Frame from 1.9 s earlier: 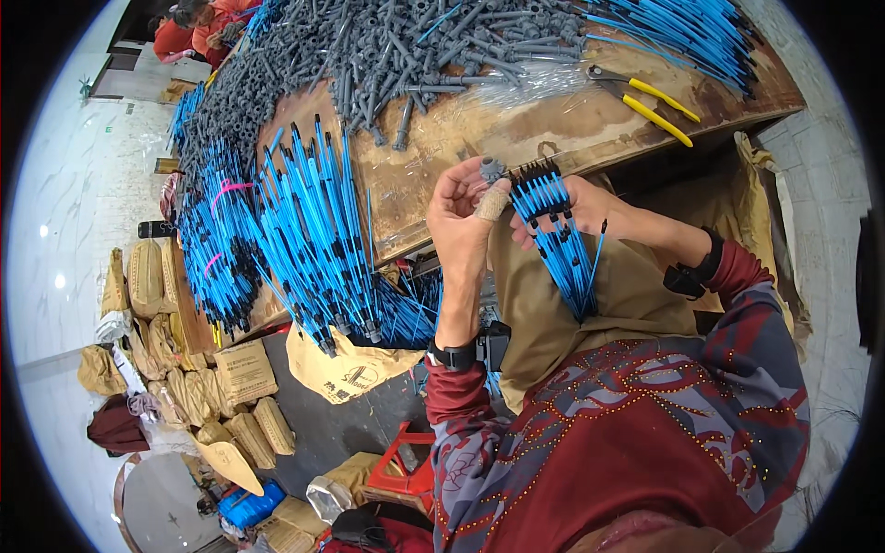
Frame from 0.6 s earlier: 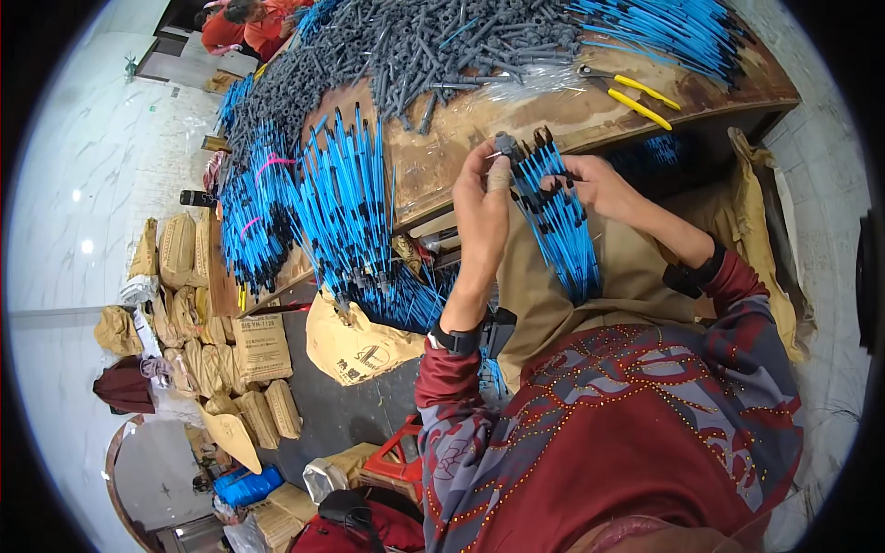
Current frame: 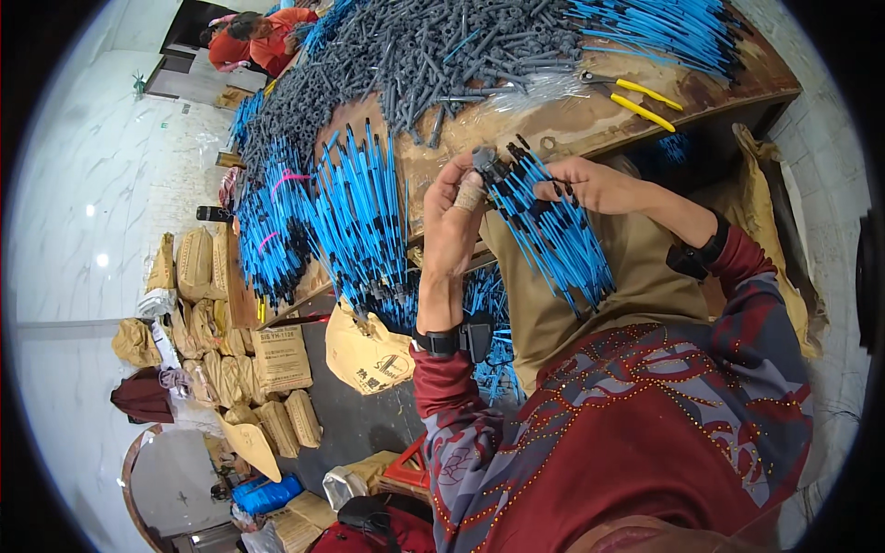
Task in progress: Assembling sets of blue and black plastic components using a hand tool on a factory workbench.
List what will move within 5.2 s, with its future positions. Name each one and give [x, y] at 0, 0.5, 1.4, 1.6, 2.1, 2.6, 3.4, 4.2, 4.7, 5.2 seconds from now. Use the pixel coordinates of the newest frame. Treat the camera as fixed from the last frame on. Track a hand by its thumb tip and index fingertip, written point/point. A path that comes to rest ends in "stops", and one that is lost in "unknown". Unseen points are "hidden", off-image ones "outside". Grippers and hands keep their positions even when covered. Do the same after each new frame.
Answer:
bundle of blue ribs with black tips: [550, 225] [542, 225] [543, 246] [540, 250] [547, 253] [541, 258] [540, 274] [546, 279] [546, 288] [529, 298]
gray plastic notched hub: [484, 159] [471, 165] [481, 184] [471, 191] [493, 187] [470, 191] [475, 212] [487, 228] [488, 225] [473, 248]
left hand: [478, 174]/[487, 151] [465, 175]/[475, 153] [492, 205]/[486, 188] [478, 204]/[477, 188] [507, 207]/[507, 185] [494, 207]/[488, 182] [484, 225]/[502, 193] [513, 227]/[497, 220] [503, 230]/[499, 217] [501, 252]/[486, 238]
right hand: [560, 196]/[549, 204] [524, 188]/[521, 202] [530, 216]/[526, 212] [523, 220]/[526, 217] [533, 233]/[543, 237] [527, 234]/[524, 238] [522, 254]/[538, 260] [534, 266]/[526, 264] [537, 245]/[546, 249] [523, 260]/[528, 262]

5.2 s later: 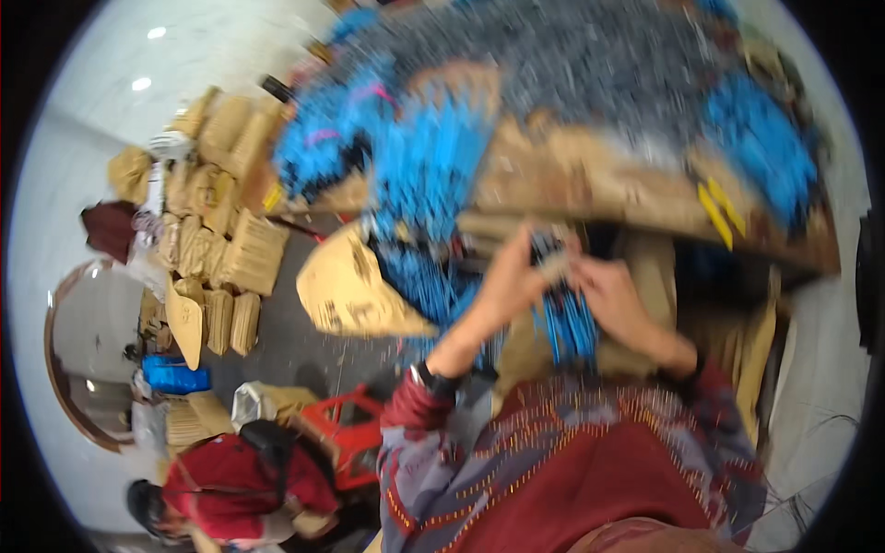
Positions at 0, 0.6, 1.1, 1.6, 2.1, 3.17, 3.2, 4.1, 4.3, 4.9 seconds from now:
bundle of blue ribs with black tips: [566, 311] [548, 317] [563, 316] [612, 271] [609, 314] [593, 326] [592, 328] [593, 308] [588, 305] [581, 303]
gray plastic notched hub: [543, 243] [516, 262] [533, 252] [586, 220] [604, 263] [589, 278] [590, 282] [585, 258] [578, 258] [568, 258]
yellow-handled pliers: [715, 202] [715, 202] [715, 202] [719, 186] [666, 251] [663, 295] [664, 304] [655, 278] [642, 286] [637, 272]
left hand: [567, 259]/[558, 242] [555, 274]/[545, 256] [563, 259]/[553, 254] [617, 234]/[611, 229] [628, 281]/[618, 269] [617, 301]/[625, 258] [617, 306]/[626, 262] [617, 283]/[616, 245] [613, 290]/[618, 253] [601, 286]/[594, 266]
right hand: [576, 277]/[577, 281] [554, 297]/[557, 292] [580, 292]/[585, 285] [712, 196]/[724, 183] [678, 270]/[659, 227] [671, 305]/[676, 266] [673, 322]/[672, 294] [666, 308]/[667, 286] [651, 316]/[653, 301] [641, 263]/[661, 316]

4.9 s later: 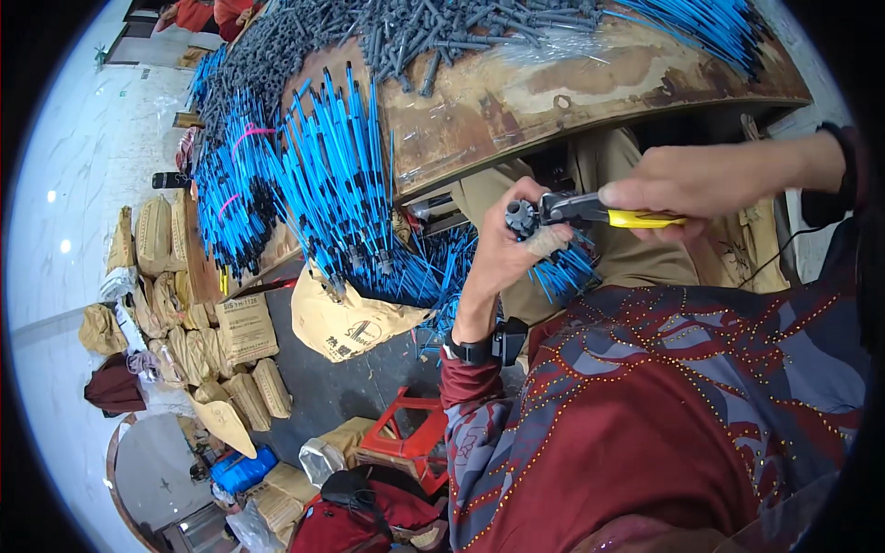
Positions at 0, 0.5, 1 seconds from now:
yellow-handled pliers: [608, 210] [628, 204] [627, 203]
left hand: [572, 231]/[554, 210] [588, 214]/[566, 198] [574, 225]/[554, 201]
right hand: [609, 195]/[656, 241] [634, 203]/[670, 218] [628, 220]/[622, 214]

